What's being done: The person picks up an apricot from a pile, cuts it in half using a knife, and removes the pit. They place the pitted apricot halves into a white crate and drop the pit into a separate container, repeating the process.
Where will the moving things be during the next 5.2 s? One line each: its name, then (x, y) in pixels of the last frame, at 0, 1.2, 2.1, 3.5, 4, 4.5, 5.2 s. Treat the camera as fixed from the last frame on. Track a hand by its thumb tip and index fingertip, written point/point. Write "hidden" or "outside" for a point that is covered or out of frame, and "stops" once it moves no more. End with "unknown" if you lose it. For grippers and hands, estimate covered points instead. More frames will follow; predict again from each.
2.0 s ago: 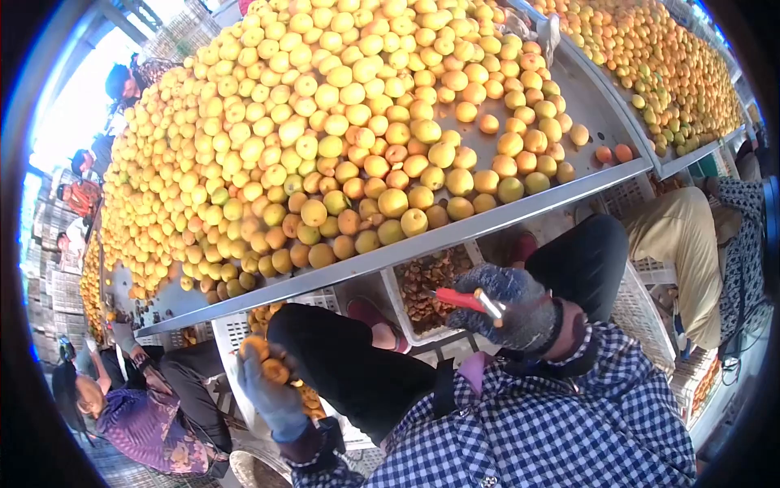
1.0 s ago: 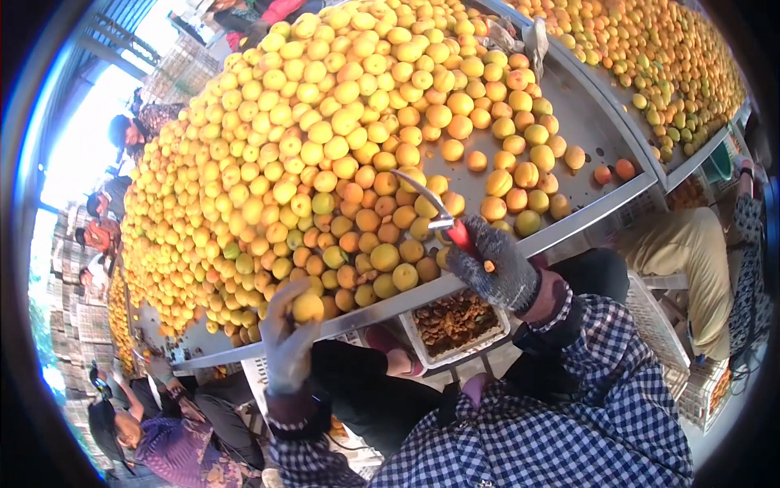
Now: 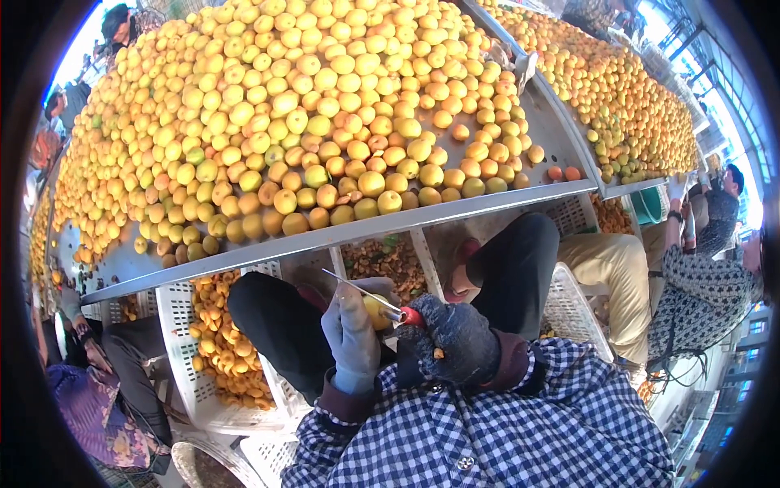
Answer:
red-handled curved knife: (397, 312) (373, 280) (401, 275) (392, 238) (361, 204) (364, 175) (355, 174)
yellow apricot: (375, 312) (337, 251) (376, 257) (377, 222) (343, 190) (344, 156) (342, 152)
left hand: (336, 289)/(382, 287) (267, 231)/(336, 220) (357, 262)/(377, 224) (372, 220)/(364, 201) (352, 181)/(349, 178) (342, 149)/(348, 150) (338, 152)/(346, 149)
right hand: (400, 342)/(413, 315) (383, 314)/(383, 294) (410, 306)/(395, 290) (419, 271)/(420, 244) (385, 242)/(389, 211) (370, 190)/(377, 185) (374, 206)/(378, 187)

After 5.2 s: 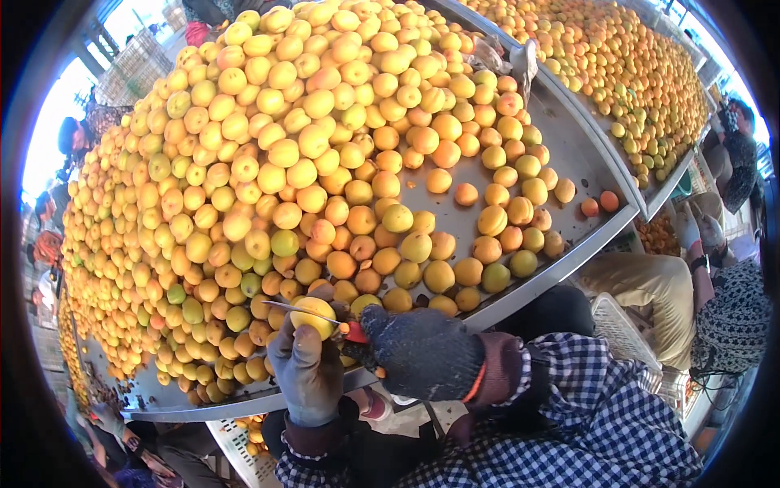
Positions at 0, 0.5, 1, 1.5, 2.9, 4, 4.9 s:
red-handled curved knife: (340, 326) (346, 344) (383, 320) (353, 321) (415, 447) (542, 477) (557, 429)
yellow apricot: (312, 318) (315, 335) (288, 326) (352, 337) (402, 476) (423, 467) (428, 429)
left hand: (305, 334)/(318, 300) (310, 321)/(335, 322) (254, 314)/(285, 289) (340, 339)/(358, 313) (381, 475)/(388, 442) (397, 461)/(426, 433) (409, 427)/(417, 405)
right hand: (372, 364)/(372, 331) (358, 371)/(370, 351) (374, 363)/(386, 331) (341, 373)/(330, 333) (408, 487)/(392, 466) (509, 484)/(498, 469) (601, 472)/(598, 458)

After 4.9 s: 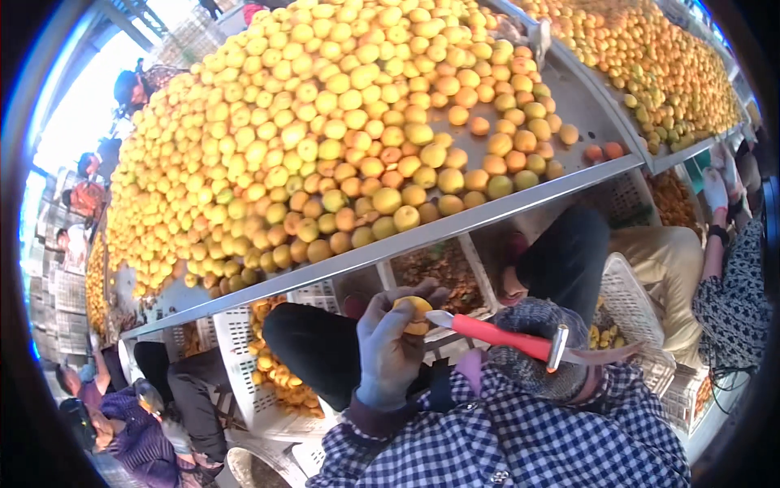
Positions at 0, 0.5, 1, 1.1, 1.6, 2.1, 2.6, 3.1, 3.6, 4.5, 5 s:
red-handled curved knife: (550, 350) (536, 357) (527, 356) (539, 341) (526, 349) (531, 356) (481, 368) (482, 321) (498, 279) (401, 326) (478, 297)
yellow apricot: (413, 315) (403, 329) (404, 350) (410, 352) (432, 358) (414, 354) (409, 350) (408, 353) (416, 342) (402, 317) (393, 301)
left hand: (394, 305)/(406, 289) (378, 315)/(400, 301) (366, 322)/(420, 328) (373, 325)/(428, 325) (415, 323)/(447, 333) (375, 314)/(433, 339) (396, 309)/(419, 325) (401, 309)/(421, 315) (426, 327)/(423, 318) (392, 302)/(397, 293) (346, 284)/(391, 266)
right hand: (600, 415)/(595, 392) (498, 390)/(493, 355) (483, 375)/(472, 340) (488, 364)/(474, 333) (472, 358)/(466, 340) (473, 369)/(465, 344) (436, 362)/(432, 341) (432, 344)/(427, 330) (449, 312)/(441, 308) (394, 336)/(391, 313) (447, 312)/(432, 282)

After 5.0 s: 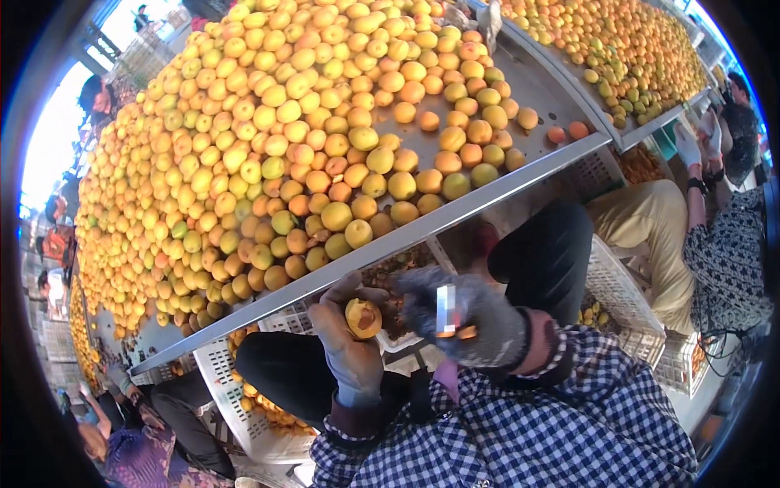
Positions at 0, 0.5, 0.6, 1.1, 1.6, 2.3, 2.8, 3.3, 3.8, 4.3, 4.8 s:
red-handled curved knife: (448, 311) (412, 311) (399, 301) (424, 259) (497, 163) hidden hidden (471, 152) (376, 370) (368, 389) (330, 358)
yellow apricot: (362, 318) (337, 347) (311, 365) hidden hidden hidden hidden hidden hidden hidden hidden
apricot pit with yellow flesh: hidden (391, 323) (382, 309) hidden hidden hidden hidden hidden hidden hidden hidden
yellow apricot: hidden hidden hidden hidden hidden hidden hidden (290, 241) (318, 378) (334, 393) (290, 382)
left hand: (310, 306)/(357, 280) (287, 331)/(326, 310) (256, 349)/(308, 329) (253, 416)/(242, 410) (281, 226)/(262, 219) (546, 58)/(544, 51) (544, 44)/(545, 38) (292, 205)/(295, 180) (263, 363)/(323, 335) (283, 389)/(334, 355) (233, 373)/(292, 340)
right hand: (416, 330)/(397, 299) (385, 343)/(385, 321) (397, 330)/(396, 304) (434, 293)/(426, 279) (528, 184)/(511, 180) (539, 161)/(529, 148) (610, 159)/(598, 139) (492, 166)/(476, 157) (387, 405)/(375, 373) (369, 412)/(363, 382) (340, 395)/(328, 359)

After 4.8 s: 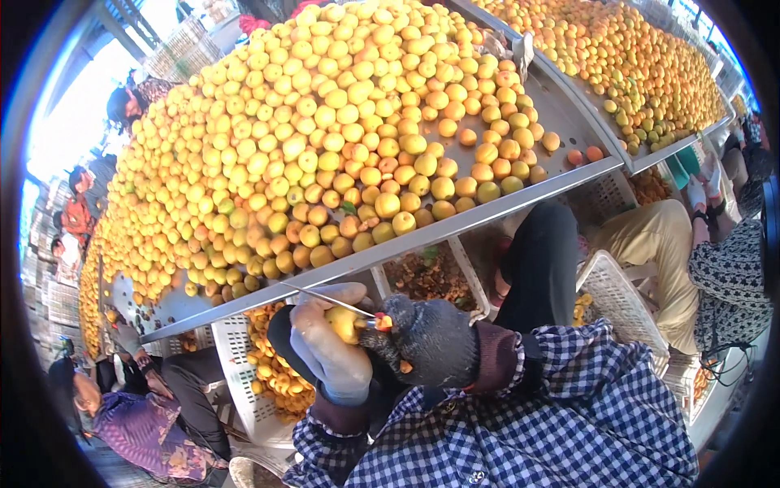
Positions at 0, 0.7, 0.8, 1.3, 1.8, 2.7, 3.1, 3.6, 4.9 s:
red-handled curved knife: (374, 318) (416, 315) (422, 313) (444, 304) (448, 287) (417, 260) (408, 228) (401, 201) (440, 156)
yellow apricot: (345, 325) (383, 283) (395, 281) (431, 278) (427, 285) (384, 246) (366, 212) (352, 184) (352, 209)
left hand: (299, 307)/(349, 293) (318, 276)/(336, 221) (336, 276)/(348, 218) (384, 305)/(398, 224) (407, 290)/(422, 252) (407, 241)/(386, 219) (365, 212)/(362, 203) (347, 178)/(358, 173) (359, 213)/(340, 191)
right hand: (379, 352)/(371, 320) (417, 345)/(413, 316) (423, 349)/(420, 314) (441, 329)/(424, 307) (448, 332)/(440, 294) (429, 312)/(425, 259) (389, 251)/(380, 234) (413, 221)/(405, 200) (407, 179)/(408, 155)

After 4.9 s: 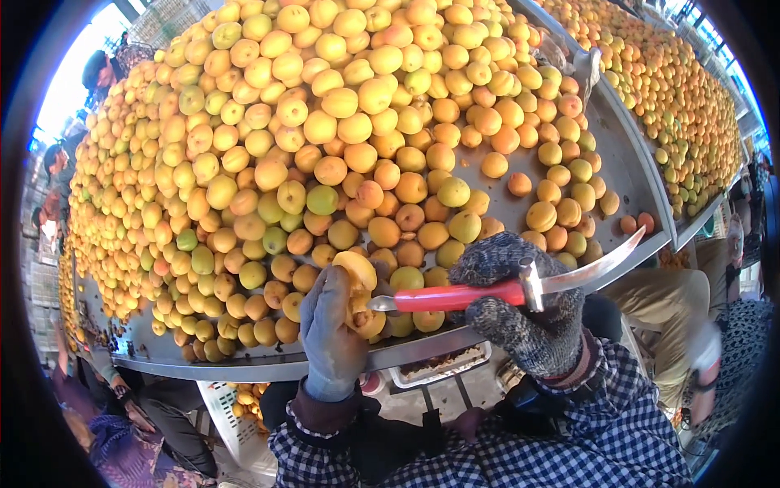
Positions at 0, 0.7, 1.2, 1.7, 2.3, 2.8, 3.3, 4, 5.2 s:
red-handled curved knife: (524, 289) (522, 308) (478, 283) (454, 329) (431, 340) (482, 271) (388, 361) (375, 316) (394, 330)
yellow apricot: (360, 294) (355, 300) (343, 297) (338, 282) (356, 284) (398, 307) (339, 264) (338, 276) (356, 299)
left hand: (367, 297)/(341, 268) (366, 301)/(347, 273) (325, 283)/(346, 275) (318, 272)/(332, 257) (344, 261)/(364, 273) (379, 289)/(408, 304) (327, 248)/(358, 254) (336, 280)/(352, 262) (329, 292)/(342, 273)
right hand: (464, 315)/(471, 270) (461, 324)/(445, 296) (425, 288)/(413, 280) (399, 322)/(395, 302) (393, 345)/(393, 335) (436, 295)/(430, 299) (375, 367)/(381, 350) (384, 327)/(369, 293) (383, 358)/(380, 323)

